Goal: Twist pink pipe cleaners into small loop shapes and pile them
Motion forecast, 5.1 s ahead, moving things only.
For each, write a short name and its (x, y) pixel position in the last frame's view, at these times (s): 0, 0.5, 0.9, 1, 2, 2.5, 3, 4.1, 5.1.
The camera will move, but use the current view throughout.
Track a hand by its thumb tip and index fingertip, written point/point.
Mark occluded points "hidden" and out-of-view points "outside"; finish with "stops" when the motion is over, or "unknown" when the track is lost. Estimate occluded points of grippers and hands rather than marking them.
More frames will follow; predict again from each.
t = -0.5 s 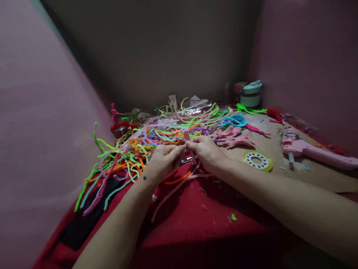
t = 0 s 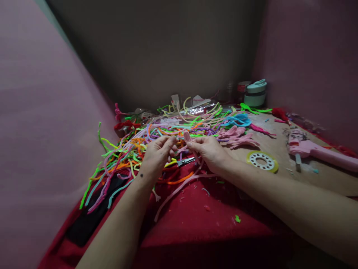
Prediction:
pink pipe cleaner: (187, 142) (185, 151) (186, 152) (186, 152) (183, 155) (183, 154) (191, 147) (191, 147) (187, 148)
left hand: (177, 138)/(178, 144) (183, 144)/(183, 145) (186, 145)/(185, 145) (186, 145)/(186, 144) (183, 146)/(179, 152) (183, 145)/(184, 150) (189, 149)/(184, 156) (192, 151)/(187, 147) (185, 149)/(188, 150)
right hand: (186, 143)/(194, 151) (186, 152)/(185, 155) (182, 152)/(184, 158) (182, 152)/(186, 159) (185, 160)/(192, 166) (184, 158)/(192, 165) (186, 144)/(193, 154) (190, 142)/(192, 145) (188, 148)/(191, 152)

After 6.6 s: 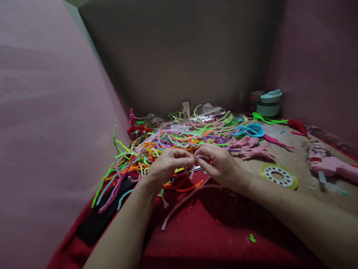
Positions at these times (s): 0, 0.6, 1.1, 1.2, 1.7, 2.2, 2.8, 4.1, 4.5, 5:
pink pipe cleaner: (195, 159) (202, 154) (203, 154) (200, 155) (202, 154) (202, 152) (202, 147) (190, 154) (190, 154) (195, 154)
left hand: (195, 162)/(194, 167) (197, 162)/(196, 165) (197, 160)/(196, 164) (196, 157)/(196, 162) (199, 164)/(199, 174) (196, 161)/(194, 164) (203, 157)/(207, 166) (200, 152)/(193, 158) (194, 150)/(191, 154) (194, 150)/(194, 154)
right hand: (199, 159)/(196, 162) (202, 156)/(208, 162) (199, 159)/(206, 163) (200, 158)/(202, 162) (202, 159)/(204, 163) (204, 154)/(207, 156) (199, 149)/(205, 156) (193, 164)/(197, 169) (192, 162)/(198, 168) (194, 157)/(201, 166)

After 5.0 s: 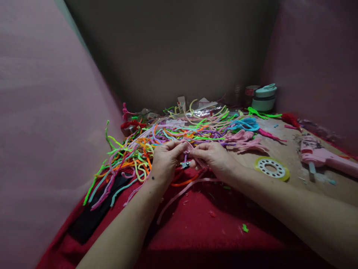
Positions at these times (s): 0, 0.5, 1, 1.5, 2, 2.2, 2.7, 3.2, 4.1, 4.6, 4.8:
pink pipe cleaner: (190, 148) (190, 150) (191, 151) (187, 152) (188, 147) (194, 151) (198, 154) (196, 155) (197, 153) (195, 152) (197, 149)
left hand: (189, 144)/(189, 148) (186, 144)/(187, 148) (191, 143)/(193, 150) (185, 142)/(187, 150) (192, 148)/(190, 153) (198, 155)/(191, 162) (202, 158)/(196, 164) (201, 156)/(198, 165) (200, 156)/(198, 166) (198, 153)/(194, 162) (199, 154)/(195, 161)
right hand: (188, 152)/(195, 160) (190, 156)/(199, 165) (192, 157)/(199, 165) (188, 157)/(190, 165) (189, 151)/(191, 157) (191, 148)/(190, 147) (198, 144)/(197, 151) (196, 147)/(198, 152) (197, 141)/(198, 152) stops

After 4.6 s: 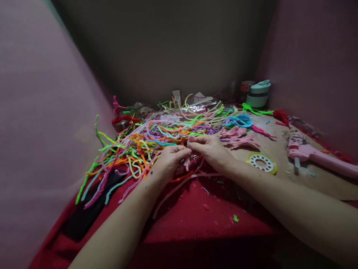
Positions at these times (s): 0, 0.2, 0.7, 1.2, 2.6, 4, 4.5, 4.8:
pink pipe cleaner: (190, 149) (192, 146) (193, 146) (196, 142) (191, 141) (181, 149) (186, 149) (188, 153)
left hand: (193, 150)/(189, 159) (194, 151)/(190, 158) (191, 151)/(191, 154) (193, 152)/(189, 155) (194, 148)/(191, 158) (183, 141)/(179, 147) (186, 141)/(184, 142) (184, 144)/(185, 146)
right hand: (188, 138)/(192, 150) (190, 139)/(192, 147) (189, 142)/(193, 148) (189, 144)/(194, 147) (187, 145)/(190, 150) (184, 156)/(186, 161) (186, 154)/(189, 159) (183, 153)/(190, 163)

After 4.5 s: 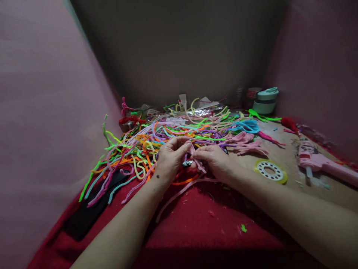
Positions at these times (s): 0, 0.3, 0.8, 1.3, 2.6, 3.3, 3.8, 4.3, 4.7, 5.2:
pink pipe cleaner: (193, 152) (194, 156) (194, 157) (197, 146) (201, 148) (197, 143) (198, 148) (197, 150) (197, 150) (196, 142)
left hand: (193, 144)/(191, 144) (191, 147)/(192, 148) (190, 147)/(191, 149) (199, 150)/(193, 157) (203, 153)/(197, 157) (198, 149)/(194, 155) (199, 154)/(193, 159) (201, 154)/(193, 160) (199, 154)/(191, 160) (198, 149)/(194, 152)
right hand: (193, 157)/(195, 163) (190, 156)/(197, 166) (192, 159)/(198, 166) (196, 145)/(192, 148) (199, 138)/(204, 144) (198, 142)/(198, 144) (200, 138)/(198, 138) (197, 145)/(196, 141) (197, 143)/(194, 142) (186, 186)/(184, 181)

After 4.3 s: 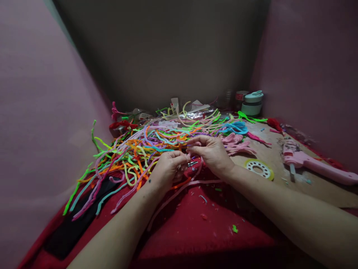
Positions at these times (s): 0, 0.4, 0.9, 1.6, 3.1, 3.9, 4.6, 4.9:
pink pipe cleaner: (188, 153) (187, 153) (187, 145) (234, 139) hidden hidden hidden hidden
pink pipe cleaner: (185, 186) (185, 186) (185, 186) (185, 186) (192, 175) (194, 146) (179, 149) (177, 155)
left hand: (192, 157)/(185, 164) (190, 158)/(183, 164) (189, 152)/(185, 155) (236, 150)/(236, 154) (189, 175)/(190, 179) (187, 157)/(189, 148) (175, 142)/(179, 142) (179, 145)/(180, 151)
right hand: (187, 149)/(187, 144) (187, 146)/(185, 146) (175, 191)/(174, 186) (165, 245)/(183, 244) unknown

